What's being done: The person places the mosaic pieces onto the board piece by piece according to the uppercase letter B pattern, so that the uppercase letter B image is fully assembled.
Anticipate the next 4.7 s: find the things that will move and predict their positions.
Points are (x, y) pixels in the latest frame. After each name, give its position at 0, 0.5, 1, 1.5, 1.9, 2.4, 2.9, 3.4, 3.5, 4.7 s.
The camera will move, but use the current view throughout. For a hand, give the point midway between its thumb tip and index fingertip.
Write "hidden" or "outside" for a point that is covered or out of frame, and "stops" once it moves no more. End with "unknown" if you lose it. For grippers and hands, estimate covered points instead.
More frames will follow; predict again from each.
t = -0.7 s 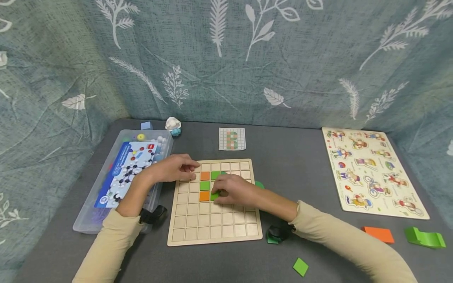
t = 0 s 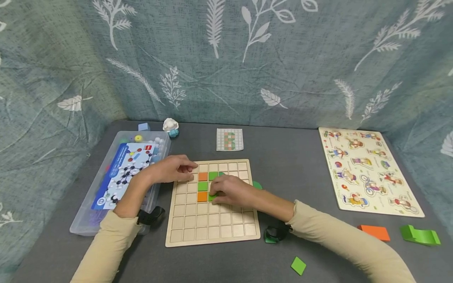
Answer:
dark green quarter-circle tile: (257, 185) (257, 185) (257, 185) (256, 186) (256, 185) (256, 182) (229, 194) (224, 194) stops
right hand: (203, 200) (206, 198) (248, 189) (244, 185) (245, 185) (244, 183) (220, 193) (213, 193) (212, 194) (223, 194)

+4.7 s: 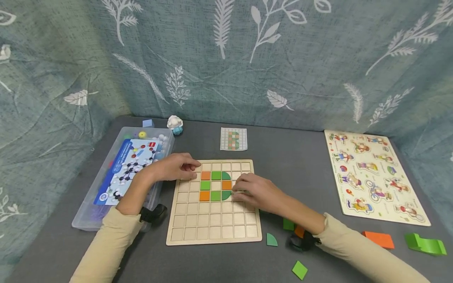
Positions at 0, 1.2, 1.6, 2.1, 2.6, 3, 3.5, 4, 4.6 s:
light green square tile: hidden (271, 201) (271, 200) (269, 198) (264, 200) (226, 206) (208, 208) (202, 207) (202, 208)
right hand: (225, 195) (258, 203) (259, 204) (260, 201) (255, 203) (220, 206) (202, 210) (196, 209) (198, 207)

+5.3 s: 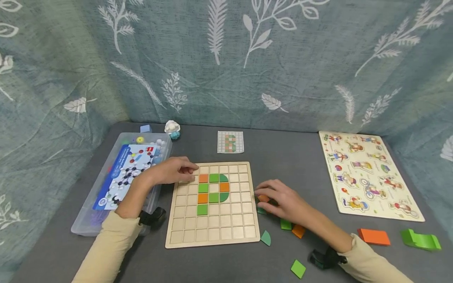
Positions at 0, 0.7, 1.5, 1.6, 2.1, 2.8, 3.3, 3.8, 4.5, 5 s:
salmon orange square tile: (263, 198) (262, 200) (262, 200) (262, 200) (261, 199) (214, 209) stops
right hand: (247, 199) (252, 199) (252, 201) (252, 200) (249, 198) (206, 209) (205, 211) (238, 218) (255, 236) (255, 241)

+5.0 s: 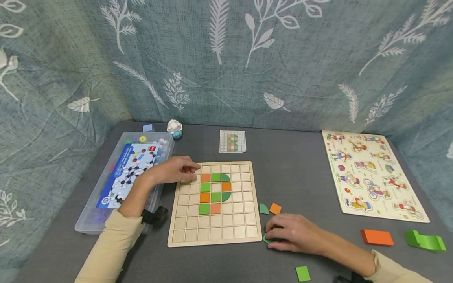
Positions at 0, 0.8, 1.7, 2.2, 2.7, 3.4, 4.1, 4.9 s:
dark green quarter-circle tile: (267, 239) (268, 237) (252, 222) (226, 209) stops
right hand: (257, 240) (258, 241) (245, 225) (216, 211) (216, 209) (217, 209) (227, 209) (265, 211)

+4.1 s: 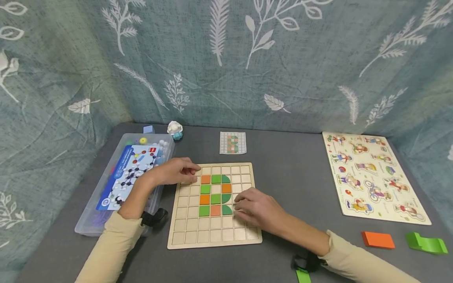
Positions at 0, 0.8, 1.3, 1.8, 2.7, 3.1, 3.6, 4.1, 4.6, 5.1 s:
orange square tile: (275, 210) (275, 210) (274, 210) (275, 207) (207, 224) (203, 223) stops
right hand: (227, 210) (265, 213) (265, 215) (265, 209) (199, 222) (196, 222) (194, 222) (196, 223) (242, 209) (267, 211)

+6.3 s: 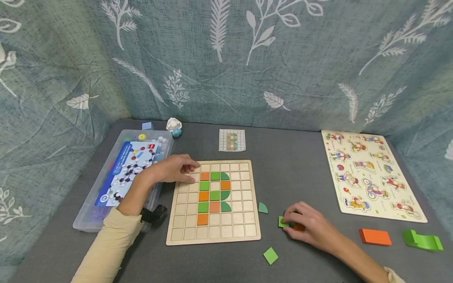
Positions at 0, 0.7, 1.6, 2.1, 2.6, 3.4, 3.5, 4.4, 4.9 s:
light green square tile: (282, 222) (205, 232) stops
orange square tile: (299, 227) (299, 227) (299, 227) (299, 227) (299, 227) (298, 232) (298, 232) (217, 234) (212, 233)
right hand: (270, 224) (199, 233) (193, 234) (238, 230) (283, 225) (288, 233) (288, 233) (210, 235) (203, 234)

